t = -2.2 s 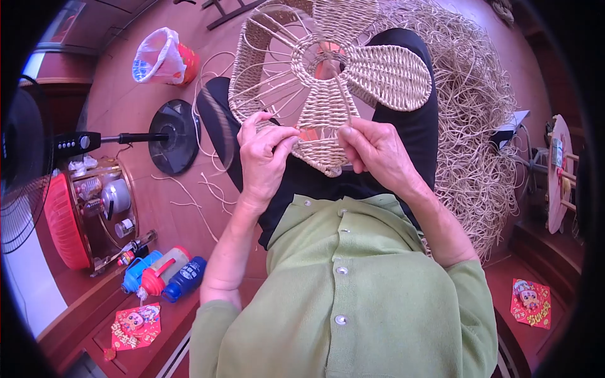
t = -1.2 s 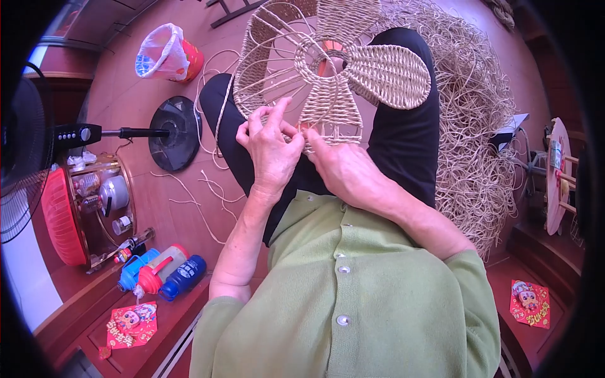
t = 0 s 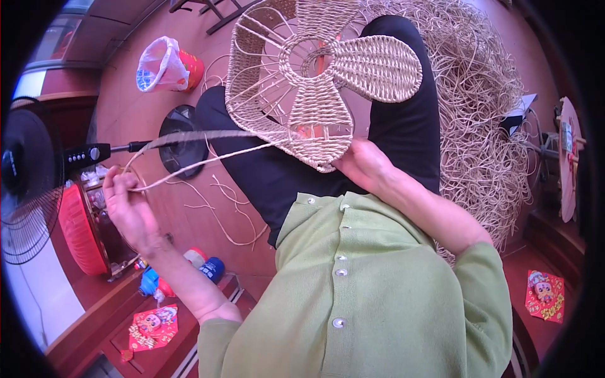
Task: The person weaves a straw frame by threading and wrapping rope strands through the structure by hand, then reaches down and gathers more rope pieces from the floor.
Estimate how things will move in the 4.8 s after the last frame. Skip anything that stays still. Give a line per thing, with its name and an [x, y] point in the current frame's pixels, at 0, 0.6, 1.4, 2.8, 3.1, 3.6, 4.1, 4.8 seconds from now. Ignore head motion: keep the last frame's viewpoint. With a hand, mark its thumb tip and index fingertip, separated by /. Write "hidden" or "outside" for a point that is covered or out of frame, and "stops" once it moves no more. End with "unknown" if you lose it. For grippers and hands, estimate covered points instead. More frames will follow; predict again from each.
straw rope weaving strand: [184, 168] [234, 131] [325, 128] [429, 135] [434, 149] [408, 63] [403, 103] [393, 91]
left hand: [123, 175]/[121, 164] [303, 134]/[304, 129] [314, 131]/[322, 123] [298, 151]/[298, 143] [346, 152]/[343, 138] [343, 132]/[341, 128] [336, 124]/[334, 122] [296, 136]/[298, 126]
right hand: [336, 132]/[324, 130] [319, 129]/[309, 124] [328, 132]/[316, 124] [530, 116]/[525, 121] [533, 133]/[525, 134] [457, 16]/[427, 10] [351, 120]/[335, 121] [326, 136]/[320, 132]

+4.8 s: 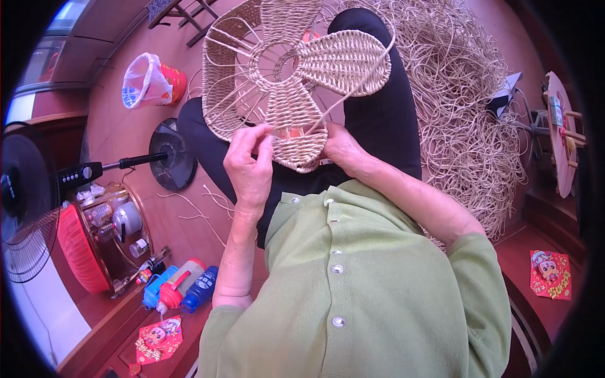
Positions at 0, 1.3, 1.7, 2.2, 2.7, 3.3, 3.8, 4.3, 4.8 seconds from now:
straw rope weaving strand: [362, 82] [369, 95] [364, 99] [269, 157] [194, 153] [211, 127] [207, 136] [206, 135] [202, 126]
left hand: [270, 138]/[271, 128] [287, 138]/[283, 138] [287, 141]/[277, 133] [133, 194]/[132, 192] [136, 164]/[140, 158] [277, 136]/[274, 134] [255, 138]/[249, 118] [265, 136]/[242, 94] [245, 136]/[233, 101]
right hand: [302, 136]/[297, 132] [296, 136]/[288, 130] [296, 134]/[288, 129] [296, 130]/[288, 128] [293, 132]/[282, 130] [287, 133]/[279, 131] [285, 127]/[279, 130] [271, 134]/[258, 129] [281, 117]/[269, 120]

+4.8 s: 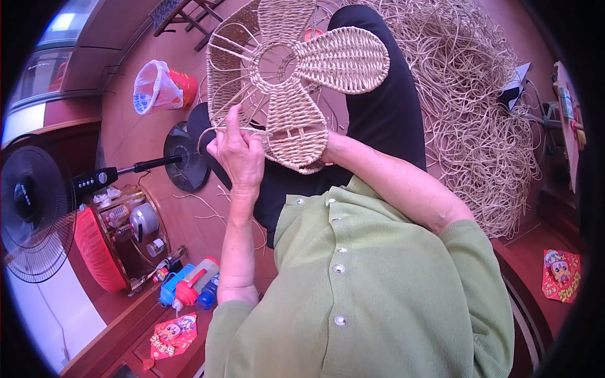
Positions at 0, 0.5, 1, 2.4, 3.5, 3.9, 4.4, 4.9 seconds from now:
straw rope weaving strand: [208, 132] [232, 158] [221, 158] [275, 179] [239, 149] [234, 162] [233, 146] [234, 143]
left hand: [250, 140]/[236, 107] [196, 155]/[198, 140] [211, 161]/[189, 133] [276, 142]/[278, 136] [223, 155]/[220, 158] [203, 144]/[214, 141] [281, 137]/[280, 133] [289, 137]/[290, 129]
right hand: [287, 119]/[276, 122] [285, 129]/[279, 126] [276, 137]/[272, 132] [285, 135]/[277, 132] [289, 95]/[279, 99] [295, 123]/[282, 124] [289, 134]/[282, 134] [299, 136]/[295, 131]

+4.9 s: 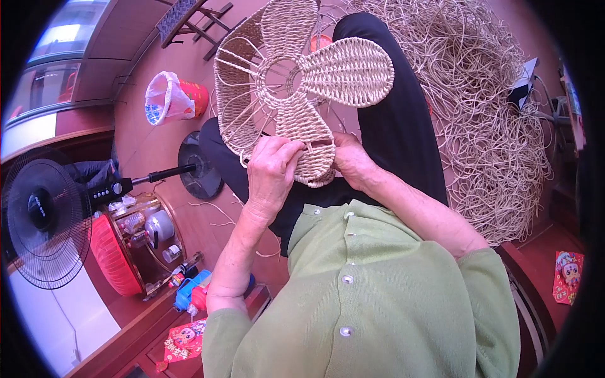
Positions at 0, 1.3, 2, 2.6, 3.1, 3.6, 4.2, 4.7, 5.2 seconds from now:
straw rope weaving strand: [245, 159] [378, 162] [386, 131] [352, 187] [323, 195] [329, 195] [400, 135] [318, 180] [323, 192]
left hand: [298, 151]/[299, 144] [272, 157]/[271, 153] [282, 166]/[281, 162] [343, 192]/[345, 179] [313, 148]/[315, 136] [329, 143]/[325, 135] [331, 165]/[321, 148] [337, 148]/[328, 145] [320, 152]/[323, 143]
right hand: [308, 150]/[304, 144] [377, 145]/[387, 135] [435, 70]/[442, 102] [403, 171]/[406, 202] [349, 152]/[338, 142] [338, 147]/[326, 138] [429, 122]/[441, 146] [326, 228]/[331, 219] [334, 151]/[319, 141]

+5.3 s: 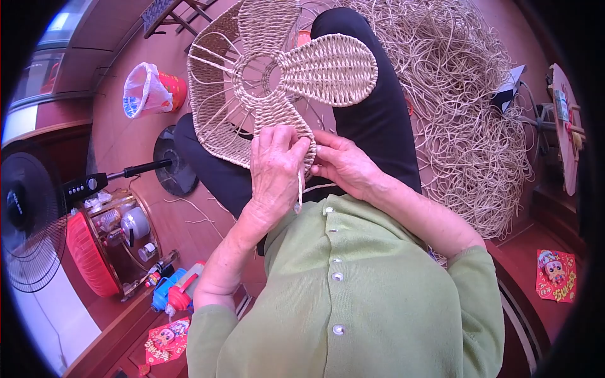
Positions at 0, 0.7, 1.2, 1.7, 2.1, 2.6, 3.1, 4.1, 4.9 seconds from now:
straw rope weaving strand: [300, 189] [342, 145] [343, 118] [340, 189] [364, 158] [360, 146] [360, 149] [347, 151] [264, 157]
left hand: [299, 154]/[305, 139] [316, 144]/[321, 131] [283, 149]/[284, 141] [282, 155]/[289, 140] [258, 153]/[256, 134] [271, 150]/[268, 144] [276, 147]/[272, 141] [270, 146]/[261, 138] [254, 167]/[251, 153]
right hand: [311, 145]/[296, 138] [370, 137]/[364, 167] [308, 137]/[293, 136] [302, 143]/[287, 135] [287, 145]/[279, 135] [283, 145]/[276, 133] [288, 142]/[277, 131] [286, 142]/[276, 135] [287, 141]/[273, 140]

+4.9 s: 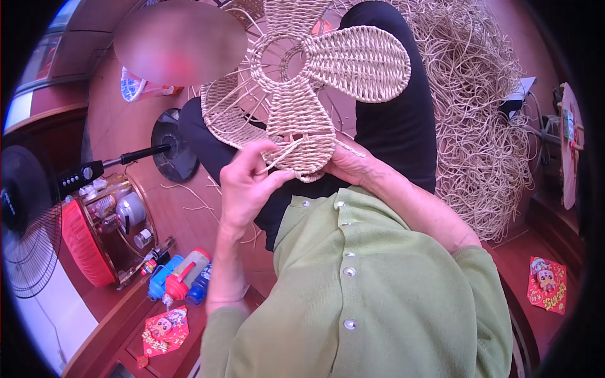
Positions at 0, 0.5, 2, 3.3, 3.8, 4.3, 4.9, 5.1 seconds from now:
straw rope weaving strand: [285, 153] [264, 150] [223, 115] [253, 145] [240, 173] [280, 136] [269, 124] [269, 128]
left hand: [274, 164]/[271, 148] [217, 157]/[219, 143] [283, 152]/[283, 137] [246, 146]/[249, 147] [239, 142]/[250, 145] [276, 134]/[276, 129] [255, 135]/[262, 120] [260, 137]/[264, 130]
right hand: [309, 136]/[290, 132] [303, 138]/[287, 132] [297, 140]/[289, 136] [300, 136]/[284, 130] [299, 141]/[284, 129] [297, 139]/[283, 131] [282, 127]/[270, 117] [281, 121]/[268, 113]

